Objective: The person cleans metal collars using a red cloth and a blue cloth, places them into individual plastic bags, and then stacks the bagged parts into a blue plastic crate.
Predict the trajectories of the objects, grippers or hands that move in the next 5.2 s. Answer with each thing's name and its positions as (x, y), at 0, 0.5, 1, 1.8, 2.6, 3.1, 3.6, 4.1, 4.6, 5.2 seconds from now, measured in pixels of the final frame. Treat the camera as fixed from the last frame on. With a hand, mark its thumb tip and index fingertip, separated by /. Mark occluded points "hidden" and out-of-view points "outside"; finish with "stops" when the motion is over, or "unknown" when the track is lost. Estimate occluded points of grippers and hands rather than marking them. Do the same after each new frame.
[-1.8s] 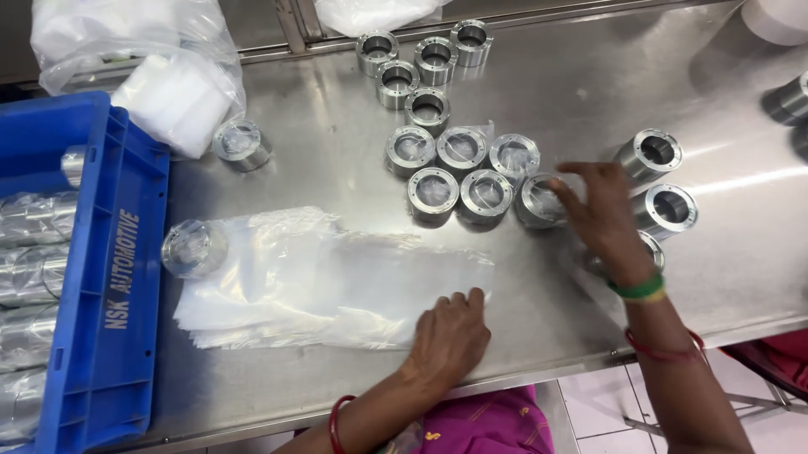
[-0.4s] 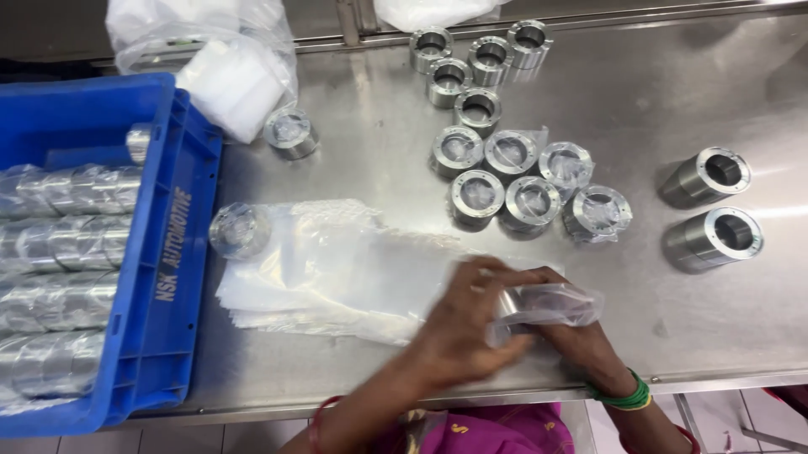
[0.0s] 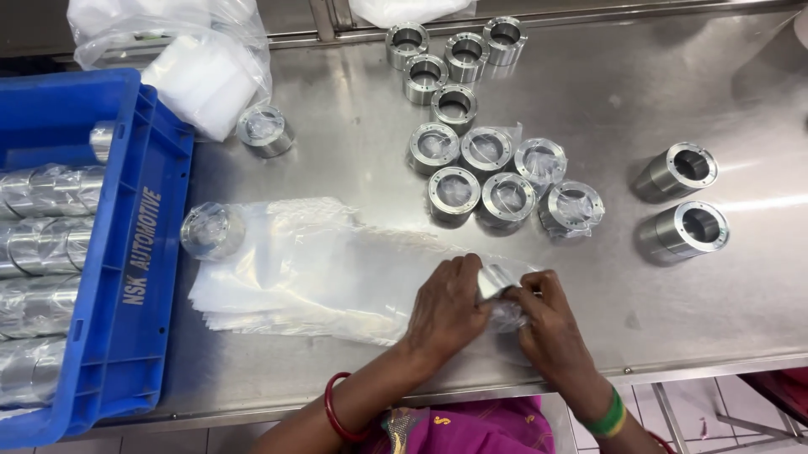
metal collar: (494, 282) (493, 266) (375, 190) stops
metal collar: (684, 232) (684, 232) (684, 232) (555, 293) (507, 278) (565, 289) (639, 168) (597, 170) stops
metal collar: (677, 172) (677, 172) (677, 172) (677, 172) (677, 172) (677, 172) (677, 172) (679, 174) (523, 311) (526, 310)
clear plastic bag: (505, 303) (493, 266) (376, 187) stops
clear plastic bag: hidden (483, 316) (470, 289) (512, 294) (553, 281) (562, 290) (638, 168) (597, 168) stops
clear plastic bag: hidden hidden hidden hidden hidden hidden (434, 294) (452, 305) (479, 287) (556, 299)
left hand: (487, 299)/(475, 274) (477, 338)/(473, 301) (520, 341)/(518, 307) (515, 293)/(505, 300) (493, 308)/(495, 255) (569, 313)/(540, 298) (497, 334)/(492, 316) (489, 313)/(473, 309) (488, 292)/(481, 298) (542, 334)/(536, 307)
right hand: (510, 319)/(505, 294) (479, 244)/(508, 208) (425, 173)/(426, 149) (551, 302)/(552, 260) (530, 299)/(529, 288) (536, 311)/(568, 278) (638, 148)/(662, 145) (633, 182)/(667, 154) (517, 311)/(525, 263) (527, 313)/(523, 293)

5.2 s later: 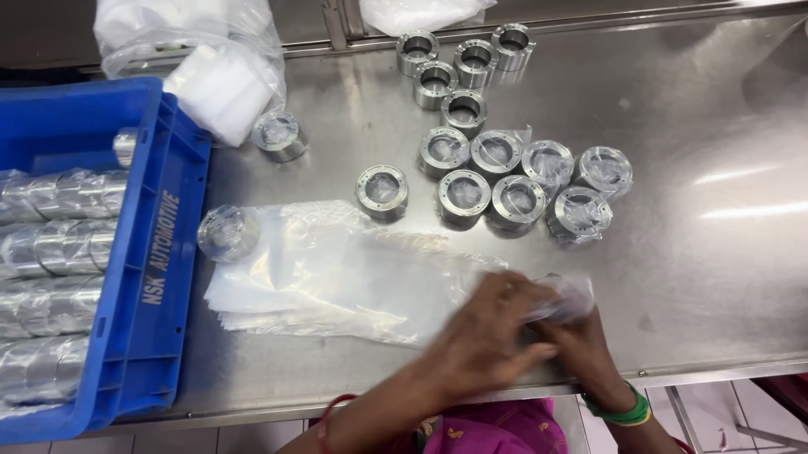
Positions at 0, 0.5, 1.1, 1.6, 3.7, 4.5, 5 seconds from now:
metal collar: (524, 309) (511, 290) (511, 202) (493, 211) (96, 160) (117, 150) (67, 147)
metal collar: (516, 203) (516, 203) (516, 203) (508, 219) (131, 160) (147, 147) (126, 146)
metal collar: (463, 197) (463, 197) (463, 197) (463, 197) (463, 197) (452, 206) (423, 171)
clear plastic bag: (555, 300) (512, 290) (519, 200) (506, 207) (102, 160) (122, 150) (88, 145)
left hand: (540, 334)/(535, 306) (517, 309)/(499, 279) (425, 296)/(416, 275) (441, 306)/(436, 282) (110, 131)/(78, 146) (145, 142)/(121, 120) (165, 97)/(159, 84)
right hand: (528, 315)/(525, 295) (523, 330)/(525, 293) (528, 173)/(536, 166) (497, 249)/(493, 172) unknown

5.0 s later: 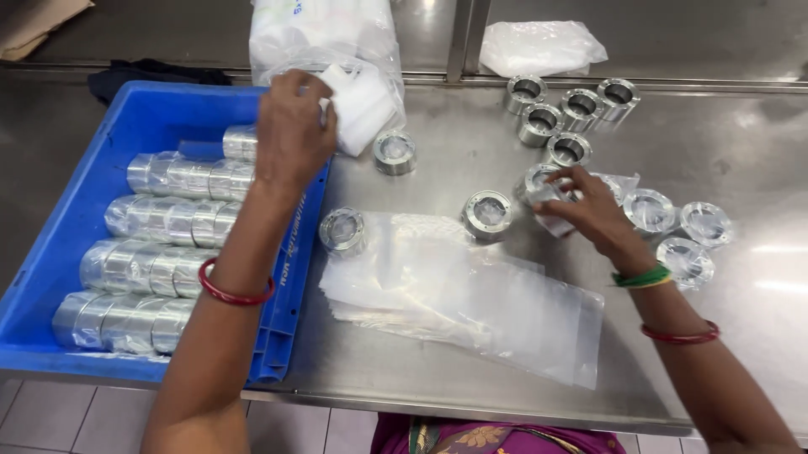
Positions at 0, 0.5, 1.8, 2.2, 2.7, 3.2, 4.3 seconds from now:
metal collar: (487, 214) (500, 215) (405, 151) (323, 116) (222, 130) (233, 158) (259, 135)
metal collar: (555, 212) (506, 198) (390, 148) (305, 111) (200, 132) (209, 159) hidden
metal collar: (543, 184) (543, 184) (543, 184) (543, 184) (543, 184) (543, 184) (552, 202)
clear plastic bag: (487, 212) (500, 215) (404, 156) (321, 115) (221, 129) (232, 156) hidden
left hand: (331, 111)/(329, 99) (460, 193)/(473, 176) (404, 165)/(393, 132) (316, 114)/(305, 89) (228, 138)/(201, 115) (245, 142)/(212, 129) (280, 147)/(269, 119)
right hand: (536, 208)/(547, 182) (495, 241)/(489, 174) (417, 152)/(400, 134) (426, 136)/(413, 114) (616, 196)/(599, 197) (609, 207)/(593, 217) (540, 251)/(540, 188)

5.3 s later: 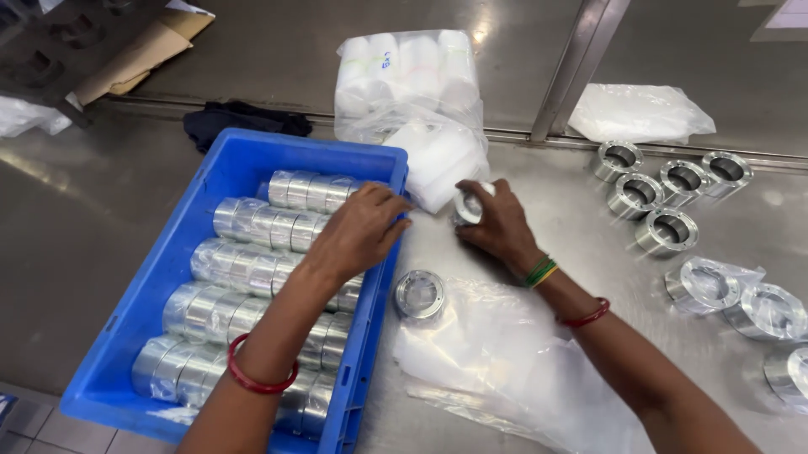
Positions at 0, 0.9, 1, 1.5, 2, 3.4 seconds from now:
blue plastic crate: (252, 300) (252, 300) (252, 300) (252, 300) (262, 289) (279, 291)
metal collar: (472, 202) (218, 143) (233, 151) (242, 167) hidden hidden
metal collar: (467, 214) (236, 150) (251, 156) (262, 168) hidden hidden
left hand: (407, 227)/(410, 205) (236, 153)/(207, 134) (247, 157)/(219, 137) (261, 165)/(249, 145) (246, 168)/(223, 148) (213, 242)/(191, 231)
right hand: (458, 231)/(459, 182) (311, 198)/(312, 175) (303, 207)/(308, 185) (314, 211)/(326, 206) (307, 170)/(304, 139) (371, 212)/(364, 178)

